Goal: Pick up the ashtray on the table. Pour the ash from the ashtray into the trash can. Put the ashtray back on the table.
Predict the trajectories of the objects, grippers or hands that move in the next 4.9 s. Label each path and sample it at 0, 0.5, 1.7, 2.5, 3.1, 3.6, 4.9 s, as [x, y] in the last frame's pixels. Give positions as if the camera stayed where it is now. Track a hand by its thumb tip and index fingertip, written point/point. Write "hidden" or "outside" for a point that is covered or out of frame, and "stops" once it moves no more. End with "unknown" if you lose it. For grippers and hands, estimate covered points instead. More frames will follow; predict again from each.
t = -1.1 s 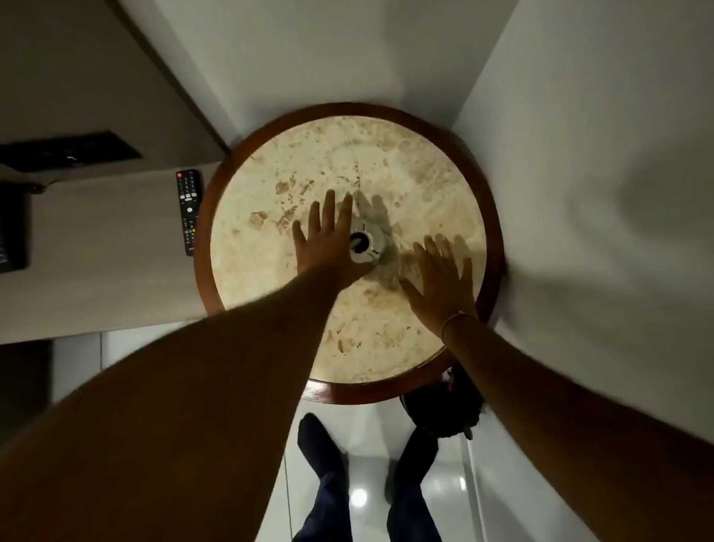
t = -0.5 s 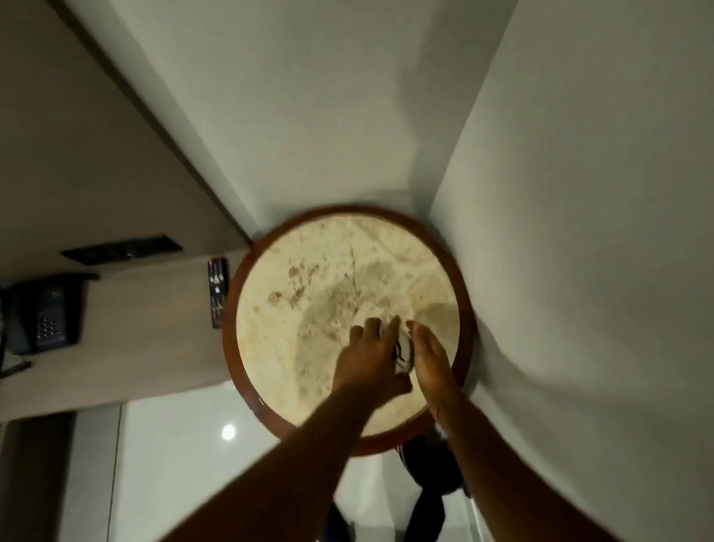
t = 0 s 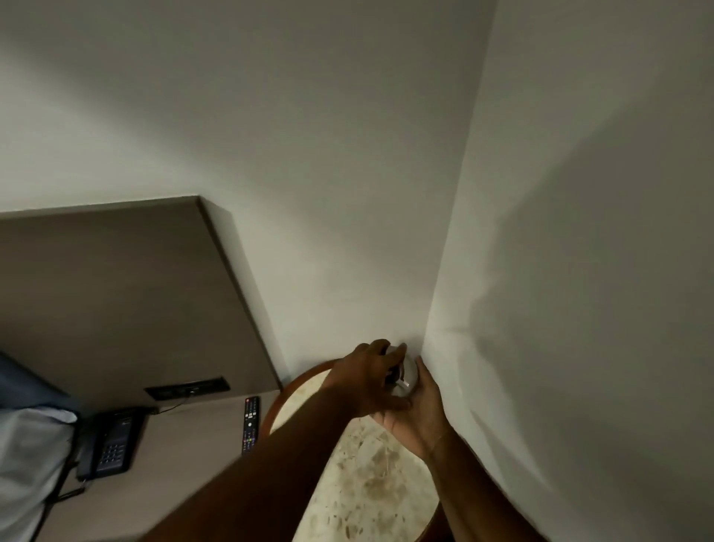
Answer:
round metal ashtray bowl: [404, 375] [416, 367] outside outside outside [411, 385] [363, 388]
ring-shaped metal ashtray lid: [397, 372] [388, 339] [369, 516] [358, 521] [375, 503] [399, 384] [358, 384]
left hand: [408, 403]/[403, 341] [413, 363]/[377, 303] outside/[372, 491] outside/[360, 494] [397, 531]/[365, 468] [417, 418]/[396, 343] [363, 417]/[359, 344]
right hand: [412, 359]/[382, 361] [424, 349]/[396, 346] outside outside outside [419, 371]/[394, 364] [366, 376]/[359, 371]

